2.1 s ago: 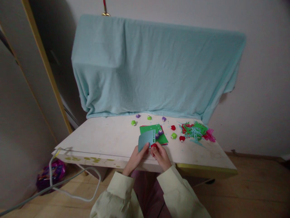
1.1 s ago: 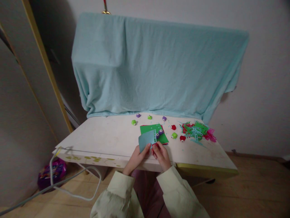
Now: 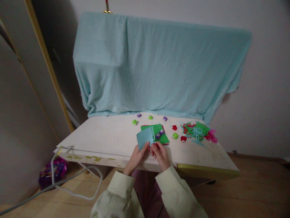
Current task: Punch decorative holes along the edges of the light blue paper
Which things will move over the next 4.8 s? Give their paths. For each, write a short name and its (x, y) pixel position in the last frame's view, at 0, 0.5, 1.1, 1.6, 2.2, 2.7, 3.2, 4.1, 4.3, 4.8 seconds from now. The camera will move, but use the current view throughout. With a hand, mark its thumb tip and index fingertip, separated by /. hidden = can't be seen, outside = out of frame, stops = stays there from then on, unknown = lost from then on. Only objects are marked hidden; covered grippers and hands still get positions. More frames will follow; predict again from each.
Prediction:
red craft punch: (156, 146) (156, 145) (173, 134) (167, 125) (174, 123) (175, 124) (171, 128) (169, 131) stops
right hand: (153, 145)/(153, 149) (159, 142)/(155, 146) (177, 129)/(173, 133) (167, 121)/(166, 125) (174, 121)/(171, 123) (174, 120)/(171, 123) (166, 128)/(168, 130) (163, 131)/(166, 132) (162, 132)/(164, 133) (163, 133)/(165, 134)

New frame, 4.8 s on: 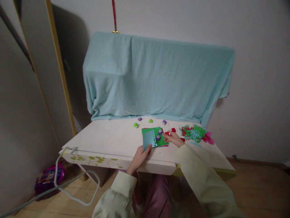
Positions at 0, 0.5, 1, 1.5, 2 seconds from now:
light blue paper: (149, 139) (147, 139) (146, 138) stops
right hand: (163, 134)/(164, 136) (164, 139)/(166, 136) (161, 131)/(164, 134) (156, 131)/(159, 136) (159, 138)/(158, 140)

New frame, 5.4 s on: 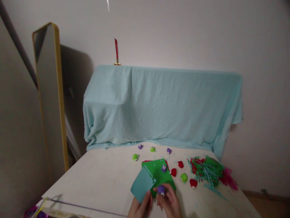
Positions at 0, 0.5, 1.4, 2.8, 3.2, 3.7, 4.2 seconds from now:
light blue paper: (143, 183) (142, 182) (146, 183) (150, 188) (151, 188) (148, 186) (146, 184)
left hand: (150, 193)/(153, 198) (147, 189)/(153, 194) (149, 191)/(150, 202) (153, 199)/(155, 199) (155, 199)/(157, 203) (152, 196)/(153, 203) (150, 193)/(149, 203)
right hand: (160, 194)/(161, 187) (158, 195)/(158, 185) (158, 195)/(157, 189) (155, 197)/(157, 197) (158, 196)/(158, 198) (156, 198)/(156, 196) (156, 198)/(156, 193)

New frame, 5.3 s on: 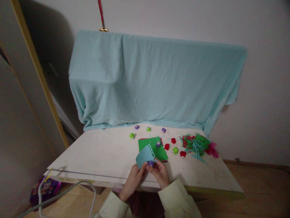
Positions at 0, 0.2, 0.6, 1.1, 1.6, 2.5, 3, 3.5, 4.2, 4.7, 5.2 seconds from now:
light blue paper: (145, 156) (145, 156) (145, 157) (145, 157) (142, 153) (141, 154) (141, 154) (141, 154) (142, 155) (137, 153) (136, 154)
purple craft punch: (151, 163) (151, 164) (151, 163) (152, 164) (151, 162) (154, 160) (197, 152) (198, 145) (199, 146) (176, 159) (176, 169)
left hand: (146, 164)/(147, 172) (147, 163)/(150, 169) (147, 164)/(150, 163) (147, 164)/(147, 173) (144, 161)/(144, 169) (144, 161)/(145, 170) (144, 161)/(146, 171) (144, 162)/(145, 172) (145, 162)/(146, 172) (141, 159)/(143, 168) (139, 159)/(142, 166)
right hand: (149, 167)/(149, 163) (149, 166)/(149, 162) (149, 166)/(150, 164) (150, 165)/(150, 163) (149, 166)/(149, 161) (157, 158)/(154, 158) (191, 155)/(195, 152) (194, 143)/(195, 146) (199, 139)/(195, 143) (174, 160)/(168, 160) (174, 166)/(169, 167)

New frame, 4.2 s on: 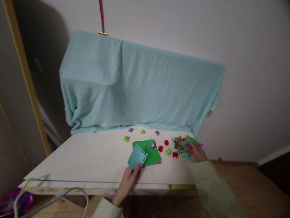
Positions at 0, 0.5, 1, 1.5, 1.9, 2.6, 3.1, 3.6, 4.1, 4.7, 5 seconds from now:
light blue paper: (137, 157) (132, 155) (131, 156) (132, 156) (133, 155) (133, 156) (126, 155) (126, 155) (126, 155) (120, 156) (118, 156)
purple craft punch: (189, 146) (170, 159) (170, 168) (162, 174) (163, 167) (181, 168) (146, 180) (165, 178) (185, 178) (151, 189) (134, 199)
left hand: (140, 164)/(141, 174) (136, 161)/(137, 170) (135, 161)/(137, 169) (136, 161)/(137, 169) (136, 162)/(138, 169) (136, 162)/(137, 170) (132, 159)/(135, 166) (132, 159)/(135, 166) (132, 160)/(135, 167) (128, 158)/(130, 163) (127, 158)/(128, 162)
right hand: (189, 140)/(186, 144) (168, 159)/(163, 160) (168, 166)/(163, 168) (162, 169)/(155, 170) (161, 166)/(155, 165) (176, 164)/(173, 163) (143, 179)/(143, 168) (162, 178)/(162, 168) (181, 177)/(180, 169) (149, 189)/(148, 172) (129, 202)/(131, 184)

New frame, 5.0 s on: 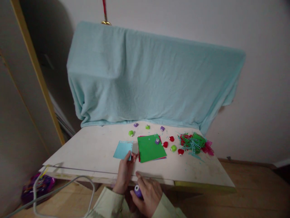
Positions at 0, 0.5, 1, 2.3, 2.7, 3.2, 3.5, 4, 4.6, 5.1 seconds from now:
light blue paper: (123, 150) (124, 150) (124, 150) (124, 150) (125, 150) (140, 150) (140, 151) (143, 149) (146, 152) (148, 154)
purple craft punch: (138, 191) (152, 186) (142, 192) (150, 185) (188, 168) (168, 163) (154, 159) (152, 158) (151, 159) (153, 160)
left hand: (131, 153)/(133, 156) (131, 152)/(133, 156) (132, 153)/(134, 156) (132, 153)/(133, 156) (133, 152)/(134, 156) (143, 157)/(145, 166) (143, 158)/(145, 167) (144, 158)/(145, 167) (145, 160)/(145, 168) (147, 163)/(146, 170)
right hand: (134, 194)/(135, 177) (149, 186)/(149, 177) (137, 193)/(139, 182) (147, 186)/(147, 173) (185, 165)/(186, 161) unknown

